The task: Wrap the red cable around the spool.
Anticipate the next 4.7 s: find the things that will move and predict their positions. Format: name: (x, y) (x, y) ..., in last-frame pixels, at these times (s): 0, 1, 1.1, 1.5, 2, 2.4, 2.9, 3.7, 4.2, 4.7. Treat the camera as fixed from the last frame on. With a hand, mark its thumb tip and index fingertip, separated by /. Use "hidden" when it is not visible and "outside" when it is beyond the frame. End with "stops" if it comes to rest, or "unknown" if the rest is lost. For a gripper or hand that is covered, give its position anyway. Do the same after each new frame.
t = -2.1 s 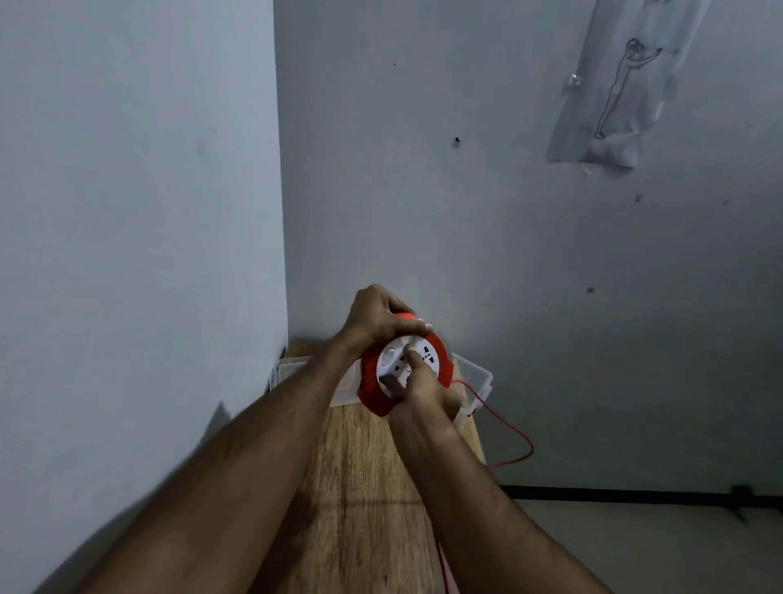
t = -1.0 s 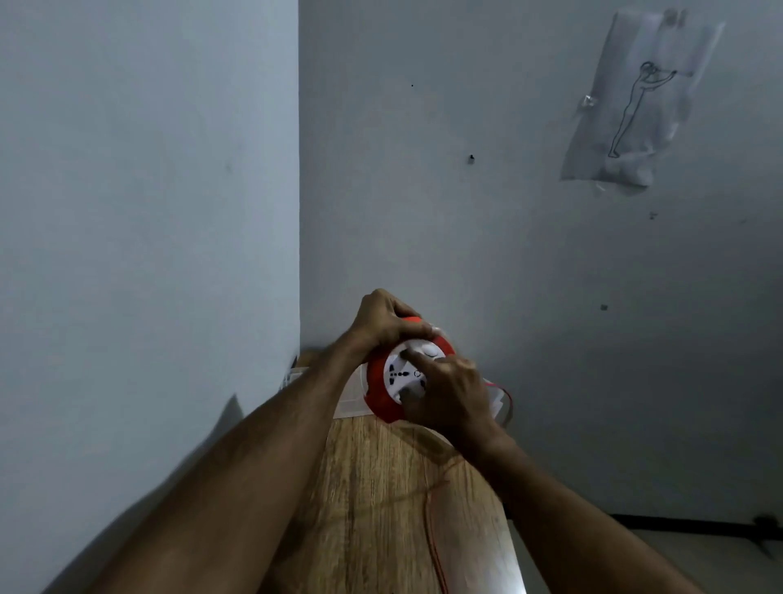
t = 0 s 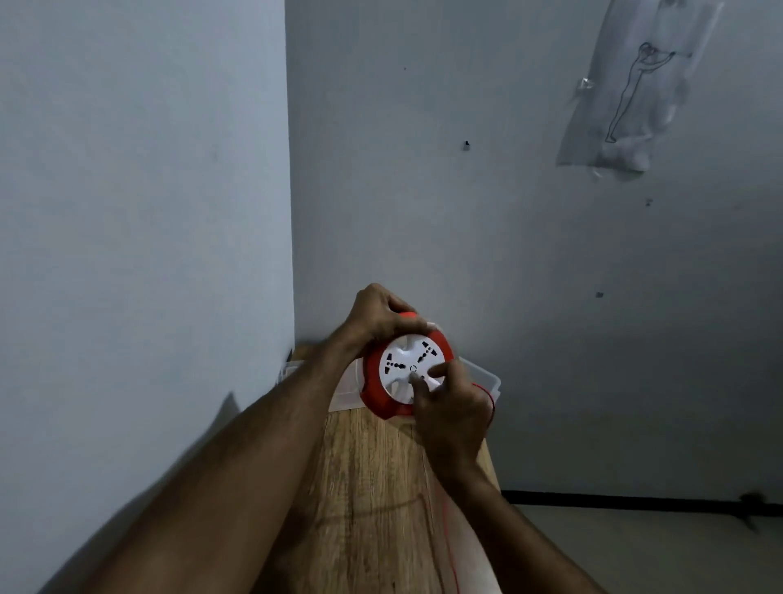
red and white extension cable reel: (409, 366) (388, 380) (395, 370) (397, 372) (407, 374) (401, 375) (392, 381) (406, 363) (411, 363) (411, 367)
right hand: (410, 372)/(430, 369) (407, 404)/(379, 371) (401, 403)/(386, 354) (378, 368)/(408, 349) (411, 350)/(429, 393) (391, 399)/(382, 382) (418, 407)/(384, 380) (390, 377)/(402, 341) (394, 353)/(429, 339) (401, 349)/(433, 349)

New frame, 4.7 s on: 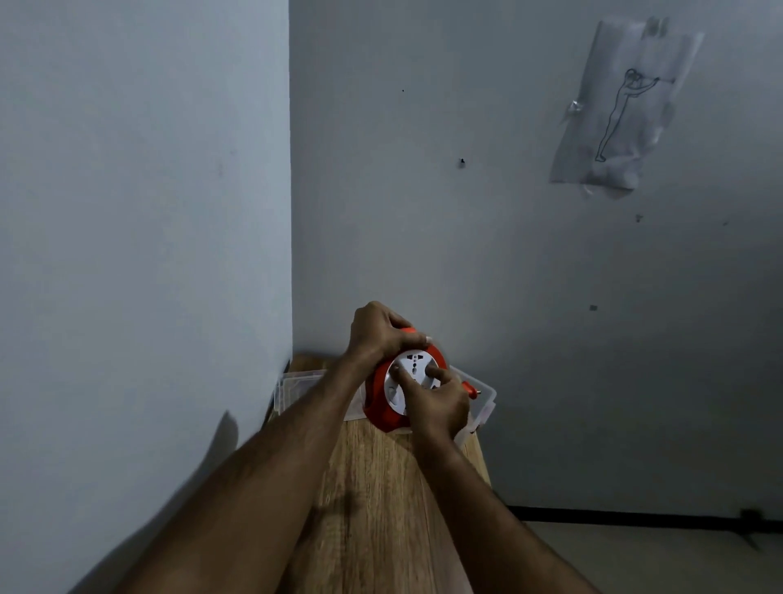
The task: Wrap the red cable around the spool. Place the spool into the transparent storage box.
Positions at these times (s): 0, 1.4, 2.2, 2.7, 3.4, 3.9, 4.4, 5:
red and white extension cable reel: (407, 380) (361, 470) (304, 570) (286, 591) (305, 588) stops
transparent storage box: (473, 403) (473, 403) (473, 403) (473, 403) (473, 403) (445, 360) (448, 347) (448, 364)
left hand: (430, 338)/(413, 330) (346, 427)/(339, 425) (292, 519)/(286, 523) (272, 536)/(262, 538) (285, 469)/(284, 467) (375, 387)/(373, 382) (403, 358)/(404, 362) (410, 363)/(407, 371)
right hand: (398, 361)/(430, 361) (383, 452)/(385, 444) (337, 544)/(339, 537) (314, 559)/(323, 554) (377, 480)/(382, 487) (460, 403)/(471, 411) (481, 398)/(493, 405) (487, 406)/(486, 406)

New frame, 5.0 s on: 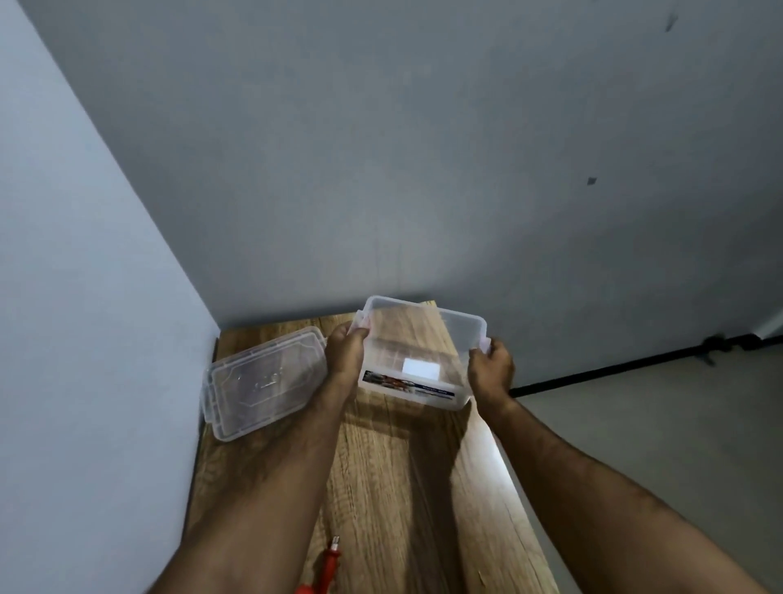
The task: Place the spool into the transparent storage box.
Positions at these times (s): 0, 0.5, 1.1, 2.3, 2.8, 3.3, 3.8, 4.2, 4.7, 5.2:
red and white extension cable reel: (311, 588) (311, 588) (311, 588) (311, 588) outside (279, 517) (441, 464) (437, 492) (438, 503) (436, 509)
transparent storage box: (420, 354) (417, 413) (443, 503) (446, 515) stops
left hand: (368, 321)/(368, 327) (356, 406)/(341, 392) (389, 523)/(355, 504) outside outside (206, 589)/(163, 566) (415, 483)/(394, 447) (407, 504)/(401, 465) (407, 489)/(397, 460) (352, 466)/(337, 445)
right hand: (477, 350)/(475, 348) (481, 385)/(476, 387) (511, 457)/(508, 468) (281, 588)/(288, 535) outside/(329, 573) (277, 554)/(314, 468) (464, 489)/(500, 448) (463, 508)/(479, 488) (485, 476)/(497, 487) (492, 448)/(501, 421)

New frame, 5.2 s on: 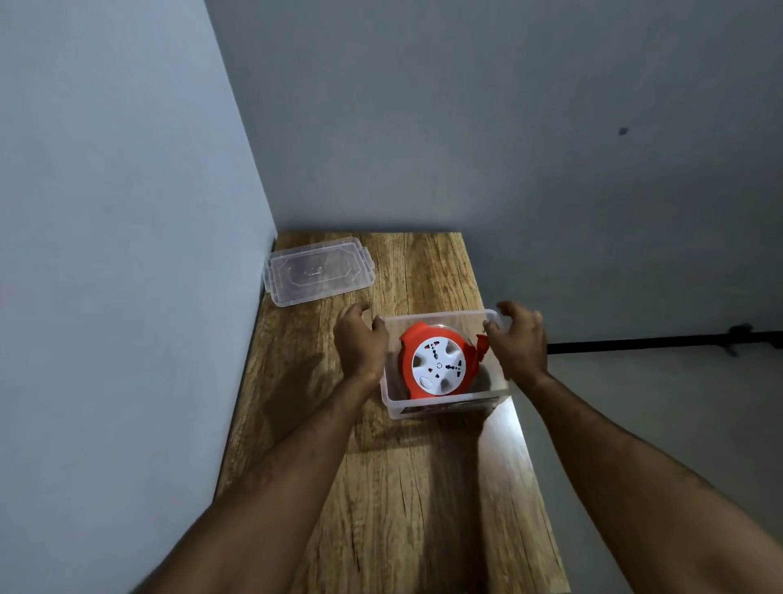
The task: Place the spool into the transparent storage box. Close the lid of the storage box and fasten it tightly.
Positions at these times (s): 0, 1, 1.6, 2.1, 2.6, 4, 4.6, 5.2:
transparent box lid: (319, 271) (317, 267) (322, 267) (350, 242) (395, 256) (445, 345) (445, 352) (441, 356)
left hand: (378, 316)/(368, 301) (279, 267)/(264, 268) (280, 264)/(264, 265) (298, 234)/(285, 234) (333, 249)/(326, 248) (385, 351)/(378, 337) (390, 367)/(376, 345) (439, 355)/(407, 317)
right hand: (488, 322)/(499, 306) (356, 255)/(363, 244) (361, 254)/(372, 244) (398, 230)/(406, 221) (454, 247)/(469, 232) (517, 348)/(510, 344) (520, 361)/(514, 362) (447, 340)/(467, 310)

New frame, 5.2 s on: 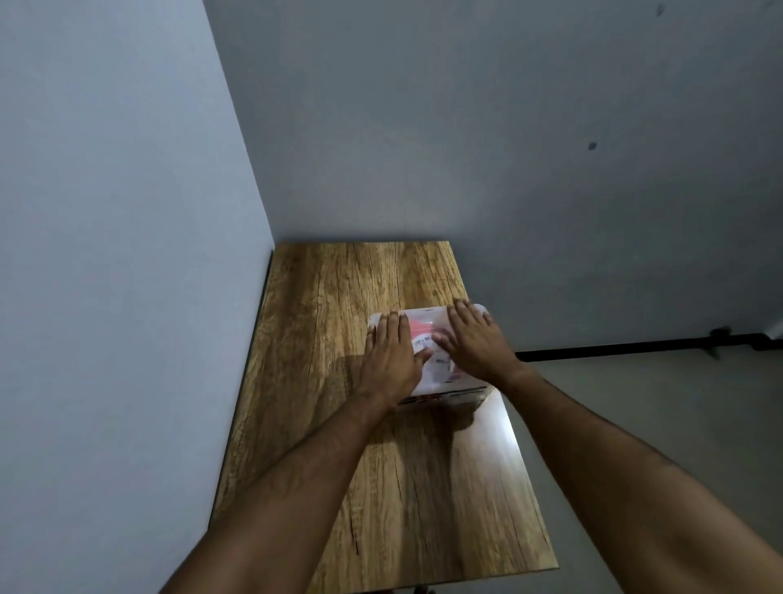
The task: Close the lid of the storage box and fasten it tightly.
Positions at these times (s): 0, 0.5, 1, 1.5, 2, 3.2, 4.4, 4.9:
transparent storage box: (434, 365) (434, 365) (434, 365) (434, 365) (434, 365) (429, 358) (389, 278) (371, 253)
transparent box lid: (431, 349) (433, 349) (433, 348) (429, 346) (431, 345) (427, 345) (386, 260) (369, 235)
left hand: (428, 346)/(398, 313) (435, 355)/(414, 318) (428, 351)/(412, 314) (428, 351)/(410, 314) (401, 342)/(355, 322) (382, 335)/(367, 333) (348, 257)/(341, 258) (335, 234)/(334, 239)
right hand: (436, 332)/(454, 306) (476, 327)/(493, 324) (475, 342)/(484, 346) (482, 332)/(494, 333) (422, 342)/(435, 314) (438, 336)/(460, 315) (418, 252)/(429, 249) (395, 225)/(403, 221)

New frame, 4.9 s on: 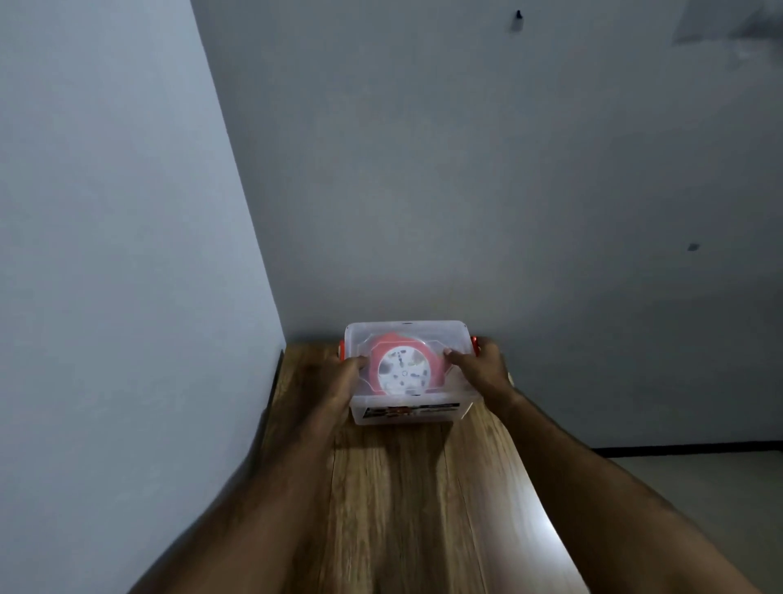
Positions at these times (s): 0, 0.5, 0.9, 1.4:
left hand: (365, 359)/(363, 363) (382, 346)/(355, 346) (406, 396)/(388, 347) (411, 389)/(388, 346)
right hand: (444, 351)/(454, 342) (436, 350)/(465, 330) (411, 408)/(427, 355) (415, 414)/(428, 362)

